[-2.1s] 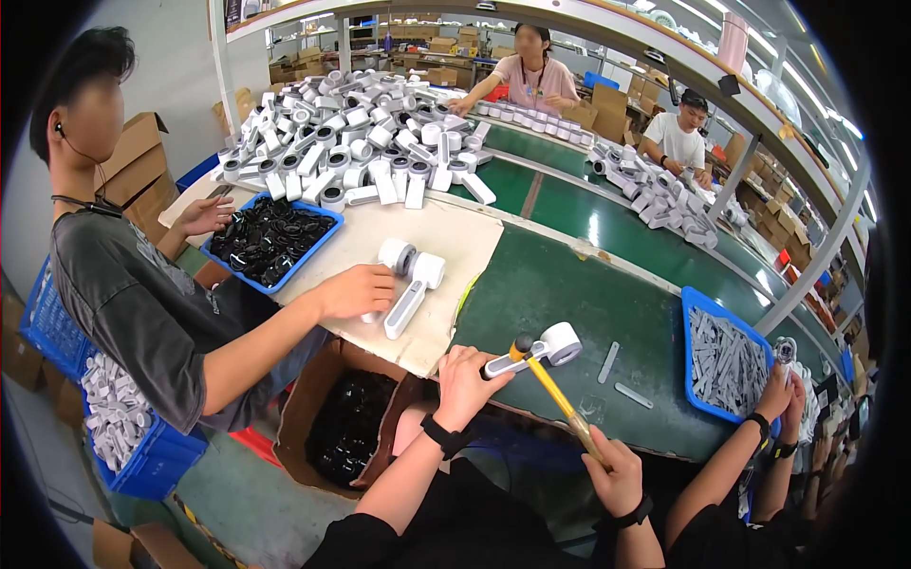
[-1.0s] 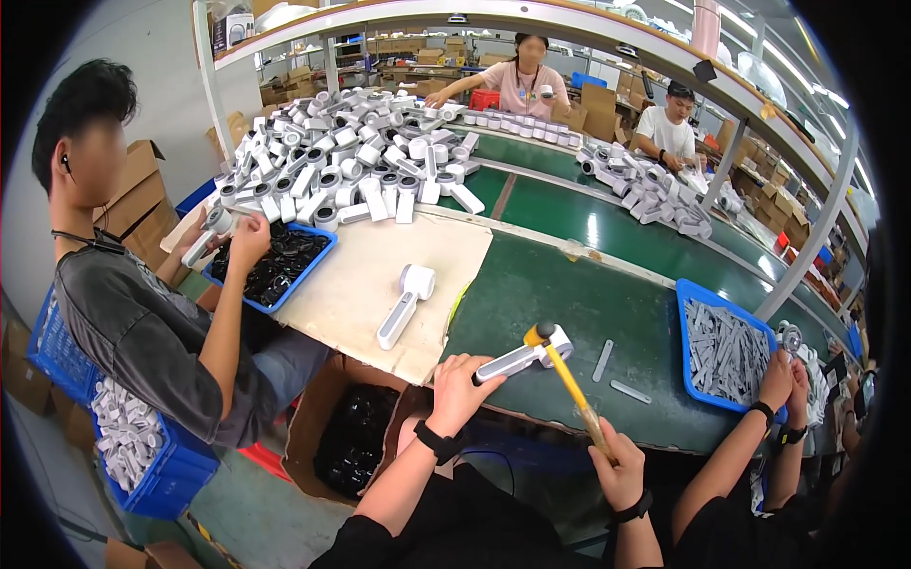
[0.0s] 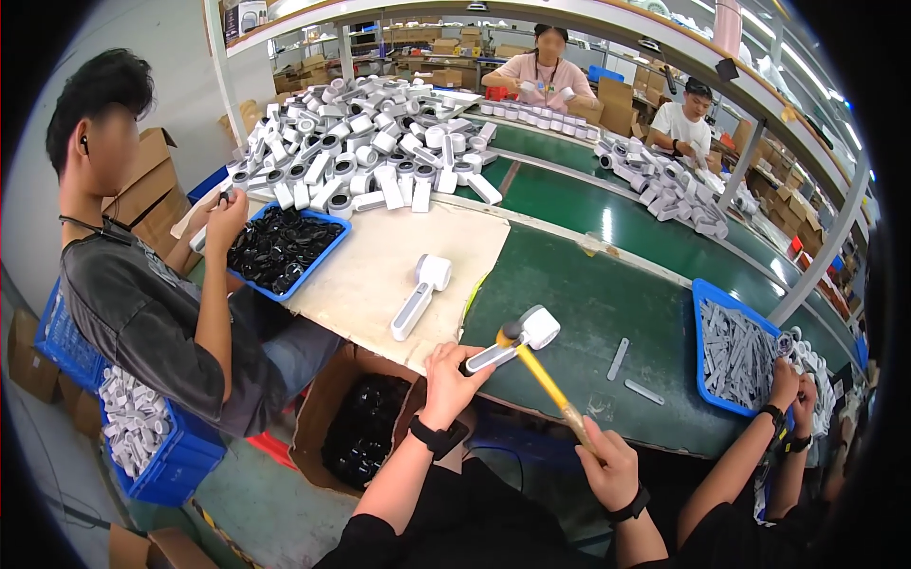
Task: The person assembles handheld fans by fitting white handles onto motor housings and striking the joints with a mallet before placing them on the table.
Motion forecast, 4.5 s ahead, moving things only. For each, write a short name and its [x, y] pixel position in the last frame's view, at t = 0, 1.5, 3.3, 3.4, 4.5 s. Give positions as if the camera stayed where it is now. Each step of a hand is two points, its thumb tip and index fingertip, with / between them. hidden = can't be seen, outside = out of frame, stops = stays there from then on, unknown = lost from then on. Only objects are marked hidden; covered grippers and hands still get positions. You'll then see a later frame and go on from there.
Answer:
yellow mallet: [549, 387] [561, 381] hidden hidden [579, 352]
white handheld fan: [515, 343] [526, 330] [388, 280] stops
left hand: [489, 367]/[480, 354] [493, 349]/[491, 328] [503, 349]/[488, 368] stops

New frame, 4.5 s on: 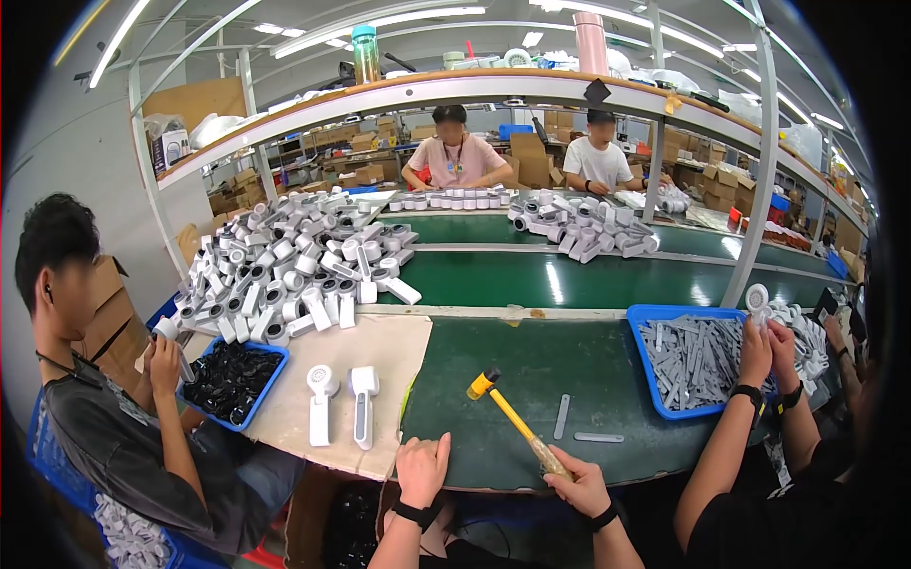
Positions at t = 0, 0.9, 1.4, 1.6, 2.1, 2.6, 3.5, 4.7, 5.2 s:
yellow mallet: [520, 422] [518, 423] [519, 423] [519, 422] [517, 422] [563, 430] [602, 450] [506, 456] [507, 459]
white handheld fan: hidden hidden hidden hidden [598, 369] [598, 369] [554, 355] [474, 427] [471, 431]
right hand: [546, 481]/[549, 448] [545, 482]/[548, 448] [545, 482]/[549, 448] [546, 482]/[549, 448] [544, 483]/[548, 449] [565, 503]/[577, 465] [604, 522]/[615, 486] [560, 505]/[553, 475] [557, 507]/[548, 477]

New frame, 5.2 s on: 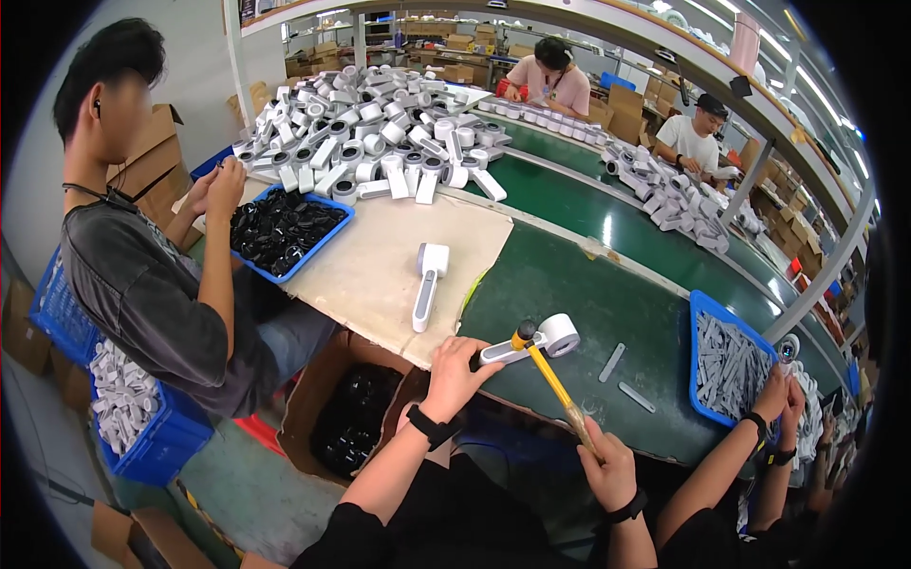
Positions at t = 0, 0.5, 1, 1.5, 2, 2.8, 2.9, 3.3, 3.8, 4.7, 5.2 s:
yellow mallet: [557, 385] [566, 370] [533, 390] [551, 390] [553, 390] [591, 379] [602, 374] [564, 378] [537, 389] [562, 377] [565, 385]
white handheld fan: [534, 344] [532, 341] [530, 344] [529, 343] [533, 343] [545, 343] [545, 340] [532, 341] [524, 343] [538, 339] [433, 260]
left hand: [501, 364]/[490, 349] [497, 365]/[486, 352] [496, 370]/[483, 355] [497, 370]/[486, 356] [496, 370]/[487, 357] [502, 359]/[497, 338] [493, 350]/[500, 341] [487, 364]/[477, 352] [489, 367]/[478, 355] [490, 362]/[479, 353] [425, 301]/[407, 288]
right hand: [583, 452]/[589, 418] [581, 451]/[589, 415] [569, 457]/[571, 424] [576, 456]/[581, 424] [576, 457]/[582, 424] [596, 447]/[612, 415] [597, 452]/[616, 419] [579, 453]/[594, 417] [564, 457]/[569, 425] [577, 446]/[586, 413] [572, 453]/[589, 422]

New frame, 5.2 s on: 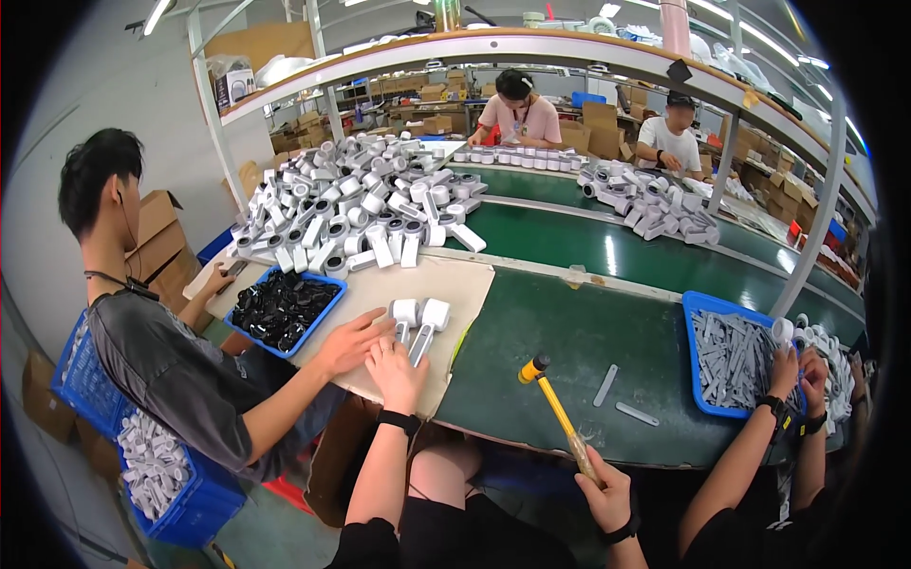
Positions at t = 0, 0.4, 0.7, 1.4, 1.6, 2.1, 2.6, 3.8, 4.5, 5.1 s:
yellow mallet: [561, 415] [582, 402] [585, 385] [571, 384] [571, 389] [570, 391] [569, 390] [588, 402] [632, 431] [576, 408]
white handheld fan: hidden hidden hidden hidden hidden hidden hidden [660, 351] [641, 323] [542, 377]
left hand: [422, 359]/[403, 349] [483, 382]/[476, 370] [531, 398]/[515, 405] [525, 398]/[511, 405] [523, 399]/[508, 407] [521, 399]/[507, 406] [519, 399]/[504, 406] [577, 409]/[572, 399] [629, 367]/[633, 351] [509, 400]/[502, 385]
right hand: [578, 479]/[590, 446] [592, 463]/[606, 431] [592, 449]/[604, 416] [586, 451]/[595, 421] [584, 450]/[597, 417] [582, 451]/[594, 419] [581, 451]/[593, 419] [586, 477]/[605, 444] [619, 506]/[646, 471] [595, 475]/[608, 441]

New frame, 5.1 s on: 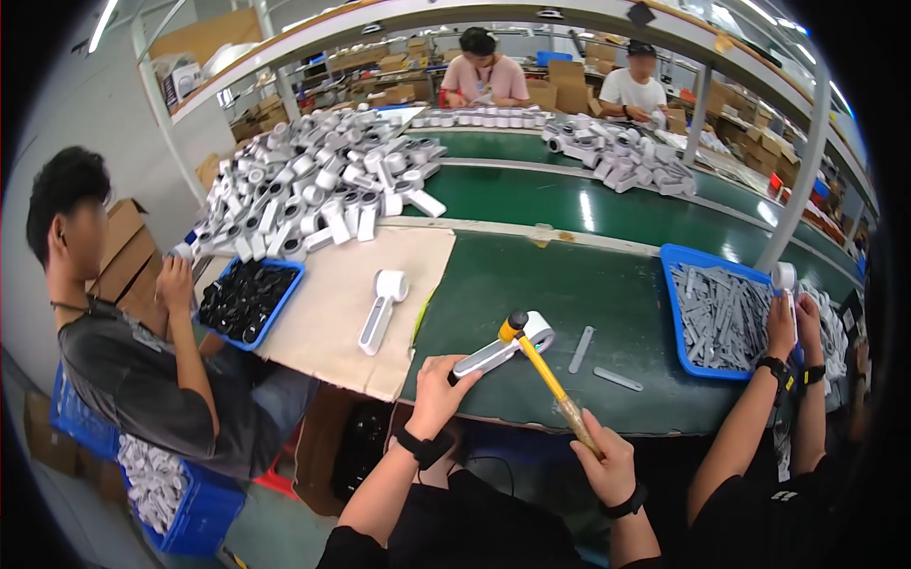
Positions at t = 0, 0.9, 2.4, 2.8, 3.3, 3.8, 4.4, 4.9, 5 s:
yellow mallet: [548, 378] [536, 390] [514, 397] [547, 386] [559, 380] [534, 388] [500, 398] [531, 381] [540, 372]
white handheld fan: [507, 349] [500, 353] [505, 350] [504, 353] [503, 353] [474, 352] stops
left hand: [477, 374]/[469, 359] [484, 377]/[474, 363] [483, 378]/[472, 366] [483, 380]/[472, 366] [481, 380]/[471, 364] [456, 373]/[453, 358] [461, 383]/[447, 371] stops
right hand: [575, 450]/[586, 413] [575, 452]/[577, 419] [557, 461]/[554, 428] [577, 451]/[581, 419] [583, 445]/[590, 412] [569, 455]/[578, 417] [543, 459]/[541, 427] [564, 443]/[564, 411] [566, 443]/[568, 411]

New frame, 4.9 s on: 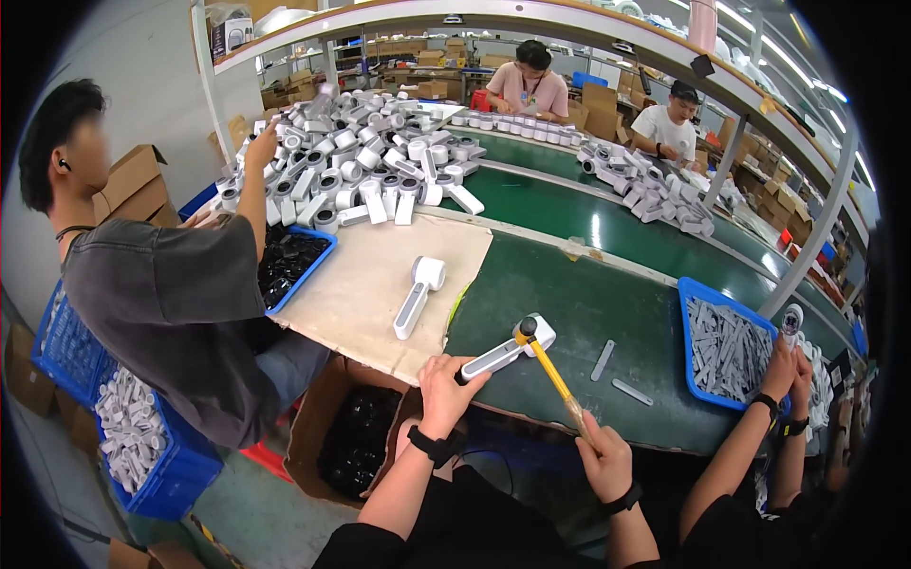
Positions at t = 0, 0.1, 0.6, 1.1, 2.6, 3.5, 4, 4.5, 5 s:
yellow mallet: [558, 383] [568, 375] [571, 382] [521, 391] [609, 409] [631, 405] [562, 379] [547, 386] [555, 383]
white handheld fan: [511, 350] [512, 353] [490, 344] [478, 349] [408, 290] stops
white handheld fan: hidden hidden hidden hidden [658, 345] [578, 315] [513, 352] stops
left hand: [485, 378]/[475, 366] [485, 378]/[474, 366] [461, 362]/[473, 356] [466, 380]/[451, 372] [537, 354]/[539, 328] [547, 326]/[545, 307] [486, 374]/[478, 358] [490, 376]/[483, 360] [497, 370]/[488, 362]
right hand: [580, 446]/[586, 415] [583, 445]/[590, 415] [584, 456]/[599, 421] [553, 450]/[554, 418] [597, 478]/[620, 449] [613, 478]/[636, 449] [578, 454]/[590, 419] [576, 453]/[582, 420] [580, 448]/[589, 413]

